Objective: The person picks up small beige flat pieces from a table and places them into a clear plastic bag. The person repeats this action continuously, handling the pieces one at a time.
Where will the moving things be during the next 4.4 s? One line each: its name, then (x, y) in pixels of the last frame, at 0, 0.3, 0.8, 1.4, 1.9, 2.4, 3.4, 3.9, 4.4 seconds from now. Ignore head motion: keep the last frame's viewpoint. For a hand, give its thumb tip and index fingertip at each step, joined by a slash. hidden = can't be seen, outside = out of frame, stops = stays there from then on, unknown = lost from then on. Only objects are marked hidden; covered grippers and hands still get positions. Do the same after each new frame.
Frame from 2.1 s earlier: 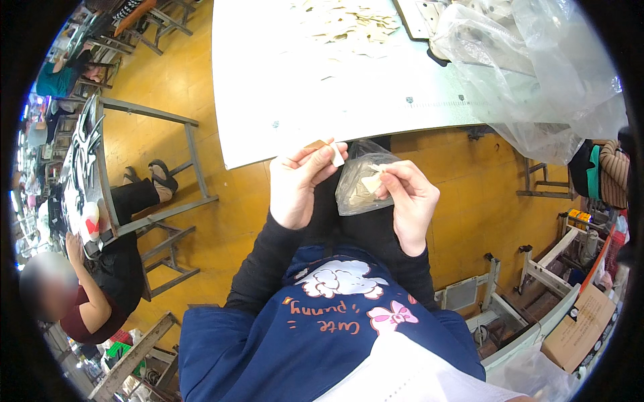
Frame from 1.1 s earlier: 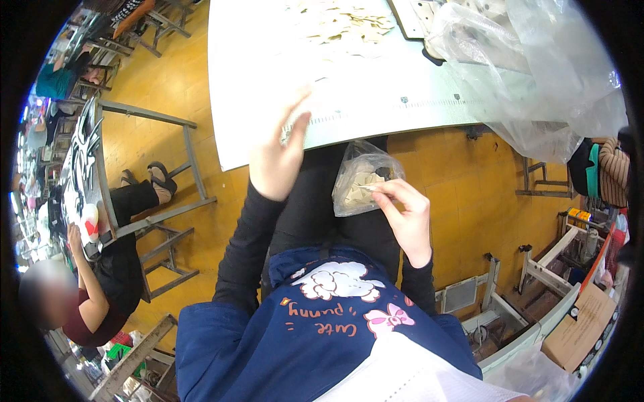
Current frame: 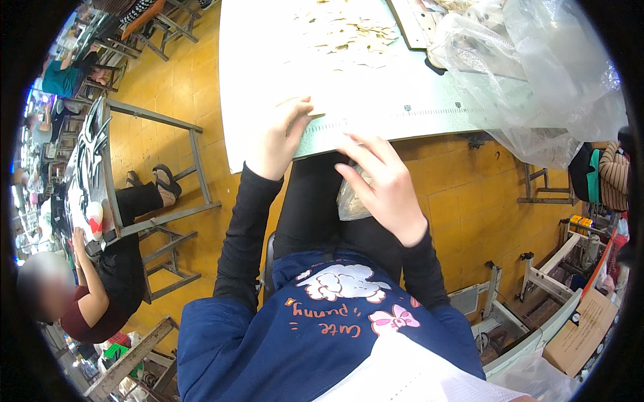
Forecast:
handful of beige flat pieces: hidden hidden hidden hidden hidden hidden hidden (362, 26) (308, 12)
left hand: (306, 116)/(308, 106) (281, 124)/(275, 100) (313, 76)/(305, 54) (317, 123)/(317, 92) (316, 100)/(320, 86) (335, 100)/(339, 81) (372, 32)/(375, 8) (362, 25)/(374, 14) (302, 15)/(307, 3)
right hand: (343, 170)/(343, 142) (321, 158)/(310, 124) (378, 185)/(365, 174) (350, 153)/(339, 119) (378, 152)/(364, 143) (374, 206)/(369, 196) (384, 205)/(372, 191) (375, 215)/(365, 201) (382, 212)/(375, 203)

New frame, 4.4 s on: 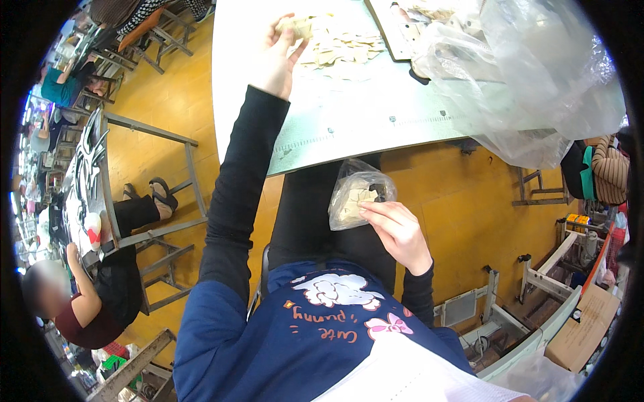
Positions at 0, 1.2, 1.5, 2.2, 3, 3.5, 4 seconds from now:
handful of beige flat pieces: (296, 28) (350, 221) (347, 216) (343, 222) (327, 213) (339, 217) (345, 212)
left hand: (290, 31)/(295, 18) (346, 209)/(362, 203) (348, 212)/(359, 206) (340, 207)/(350, 208) (324, 199)/(335, 198) (337, 210)/(352, 197) (350, 210)/(363, 187)
right hand: (372, 221)/(365, 212) (358, 234)/(364, 204) (368, 223)/(371, 209) (363, 222)/(366, 215) (382, 216)/(383, 205) (377, 214)/(379, 203) (363, 216)/(366, 207)

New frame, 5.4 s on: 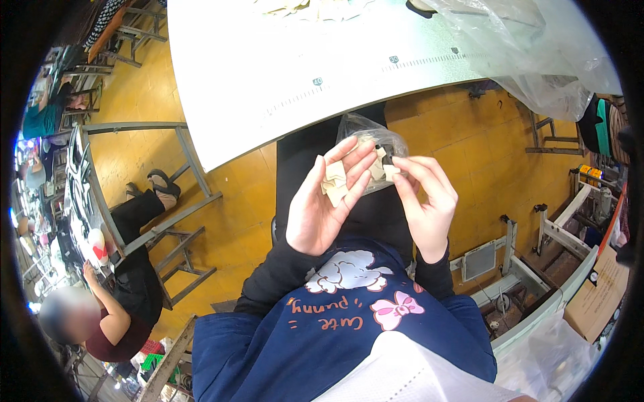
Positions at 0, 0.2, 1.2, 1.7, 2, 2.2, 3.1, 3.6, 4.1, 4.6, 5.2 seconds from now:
handful of beige flat pieces: (335, 182) (344, 185) (349, 183) (359, 182) (321, 165) (346, 181) hidden hidden hidden hidden hidden
handful of beige flat pieces: hidden hidden hidden hidden hidden hidden hidden outside (347, 127) (364, 174) (352, 172)
left hand: (315, 152)/(352, 137) (329, 153)/(365, 144) (338, 150)/(365, 132) (347, 160)/(370, 141) (305, 138)/(337, 121) (309, 139)/(368, 141) outside outside (349, 121)/(363, 116) (369, 183)/(371, 141) (354, 177)/(357, 134)
right hand: (395, 173)/(396, 159) (370, 185)/(371, 161) (357, 198)/(358, 165) (362, 183)/(364, 169) (381, 177)/(385, 159) (366, 187)/(367, 163) (384, 184)/(387, 165) (380, 183)/(379, 169) (383, 164)/(392, 137) (379, 174)/(377, 157) (386, 168)/(385, 152)

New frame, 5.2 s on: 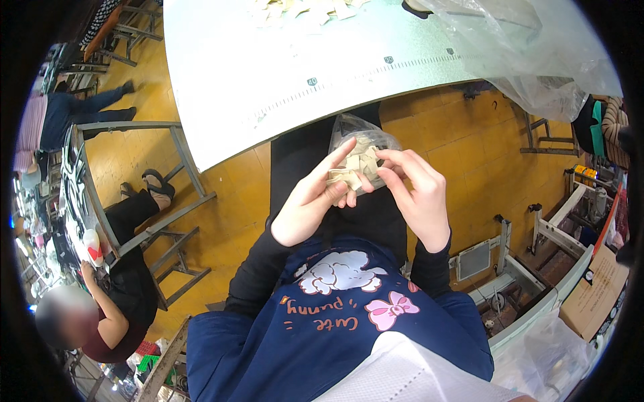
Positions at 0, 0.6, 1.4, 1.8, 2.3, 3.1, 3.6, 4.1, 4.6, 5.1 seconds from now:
handful of beige flat pieces: (345, 179) (361, 180) (339, 160) (361, 182) hidden hidden hidden hidden hidden hidden
handful of beige flat pieces: hidden hidden hidden hidden hidden hidden hidden outside (284, 62) (355, 185)
left hand: (347, 183)/(350, 140) (361, 188)/(365, 143) (327, 160)/(343, 151) (347, 172)/(363, 160) (323, 11)/outside (355, 136)/(371, 139) outside outside (274, 50)/(296, 43) (355, 183)/(368, 188)
right hand: (379, 174)/(379, 159) (373, 179)/(374, 174) (382, 175)/(386, 162) (369, 186)/(373, 173) (381, 189)/(382, 168) (450, 159)/(429, 150) (427, 165)/(417, 158) (411, 169)/(402, 164) (400, 173)/(393, 166) (392, 155)/(385, 147)

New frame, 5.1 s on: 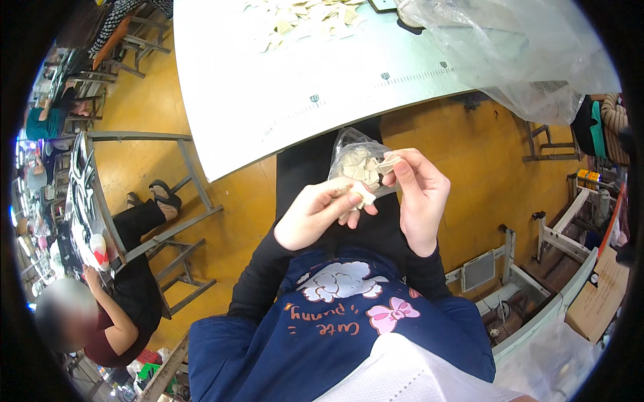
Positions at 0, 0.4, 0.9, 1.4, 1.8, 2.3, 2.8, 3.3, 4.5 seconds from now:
handful of beige flat pieces: (356, 195) (341, 183) (341, 185) (349, 191) (329, 188) (335, 186) (373, 178) (371, 183) hidden
handful of beige flat pieces: hidden hidden hidden hidden hidden hidden hidden (272, 32) (261, 98)
left hand: (356, 193)/(369, 198) (339, 182)/(353, 177) (338, 179)/(356, 171) (346, 189)/(352, 158) (333, 181)/(340, 151) (328, 173)/(336, 144) (275, 72)/(287, 54) (291, 31)/(274, 8) (267, 57)/(280, 55)
right hand: (390, 165)/(384, 159) (373, 186)/(373, 164) (381, 184)/(381, 174) (360, 191)/(361, 180) (380, 182)/(379, 174) (340, 200)/(350, 185) (371, 186)/(372, 175) (373, 192)/(370, 176) (370, 181)/(366, 161)

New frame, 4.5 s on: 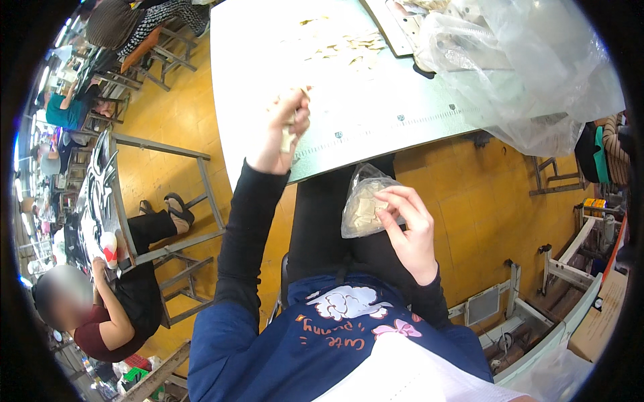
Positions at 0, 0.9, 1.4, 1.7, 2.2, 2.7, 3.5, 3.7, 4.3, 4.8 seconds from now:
handful of beige flat pieces: (290, 129) (346, 198) (348, 213) (355, 217) (359, 223) (364, 226) (358, 226) (352, 223) (350, 232) (360, 219)
left hand: (298, 92)/(309, 91) (347, 196)/(352, 200) (357, 213)/(362, 210) (359, 216)/(364, 210) (360, 213)/(372, 201) (364, 224)/(371, 192) (365, 232)/(365, 181) (361, 223)/(355, 177) (353, 197)/(373, 180) (352, 195)/(380, 192)
right hand: (382, 212)/(379, 193) (366, 153)/(365, 138) (370, 205)/(369, 199) (395, 203)/(395, 193) (393, 211)/(392, 211) (377, 221)/(376, 216) (373, 227)/(372, 216) (387, 220)/(387, 211) (367, 226)/(364, 207) (382, 221)/(381, 209)

